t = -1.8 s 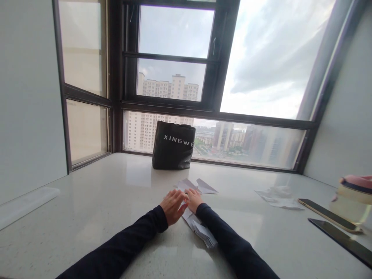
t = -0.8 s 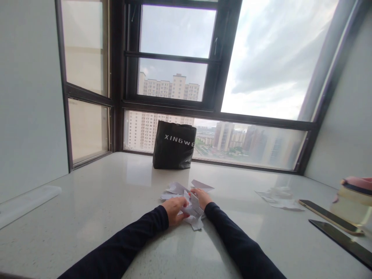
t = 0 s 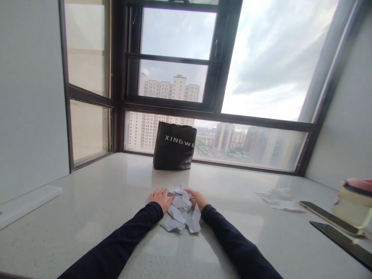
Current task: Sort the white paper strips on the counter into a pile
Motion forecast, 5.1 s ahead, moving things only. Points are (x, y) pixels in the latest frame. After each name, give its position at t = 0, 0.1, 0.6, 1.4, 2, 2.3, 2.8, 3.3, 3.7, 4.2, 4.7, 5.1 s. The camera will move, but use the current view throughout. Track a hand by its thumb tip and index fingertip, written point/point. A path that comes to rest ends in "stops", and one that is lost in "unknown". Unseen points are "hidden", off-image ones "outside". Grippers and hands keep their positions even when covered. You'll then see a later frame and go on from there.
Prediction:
left hand: (173, 198)/(168, 191) (174, 199)/(172, 191) (175, 198)/(181, 191) (175, 197)/(181, 193) (181, 202)/(179, 197) (179, 197)/(180, 194) (178, 195)/(181, 194) (177, 195)/(180, 193) (173, 198)/(181, 187) (173, 199)/(181, 188) (173, 201)/(179, 195) (173, 201)/(179, 196)

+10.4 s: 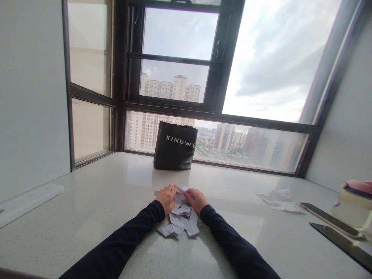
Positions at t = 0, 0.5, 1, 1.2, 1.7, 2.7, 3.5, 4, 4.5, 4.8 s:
bunch of white paper strips: (182, 212) (182, 212) (182, 211) (182, 211) (184, 212) (183, 212) (182, 208) (178, 213) (175, 208) (164, 200)
left hand: (172, 203)/(179, 196) (172, 201)/(178, 195) (170, 196)/(177, 187) (172, 193)/(177, 184) (181, 197)/(183, 196) (178, 198)/(177, 194) (174, 190)/(177, 181) (165, 185)/(171, 182) (203, 239)/(211, 229) (187, 218)/(192, 213)
right hand: (185, 194)/(184, 196) (184, 197)/(184, 193) (187, 190)/(188, 194) (187, 189)/(188, 196) (191, 186)/(190, 191) (187, 195)/(190, 190) (192, 197)/(184, 184) (188, 189)/(182, 195) (192, 184)/(185, 192) (188, 188)/(182, 194)

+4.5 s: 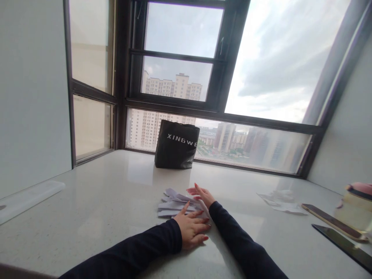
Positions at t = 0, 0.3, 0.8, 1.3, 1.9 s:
bunch of white paper strips: (178, 208) (166, 199) (139, 189) (143, 193) (143, 193)
left hand: (207, 239)/(214, 230) (189, 218)/(195, 213) (163, 197)/(168, 194) (179, 199)/(182, 188) (180, 192)/(181, 188)
right hand: (195, 184)/(187, 191) (190, 187)/(184, 194) (187, 193)/(183, 192) (182, 198)/(180, 190) (181, 188)/(184, 185)

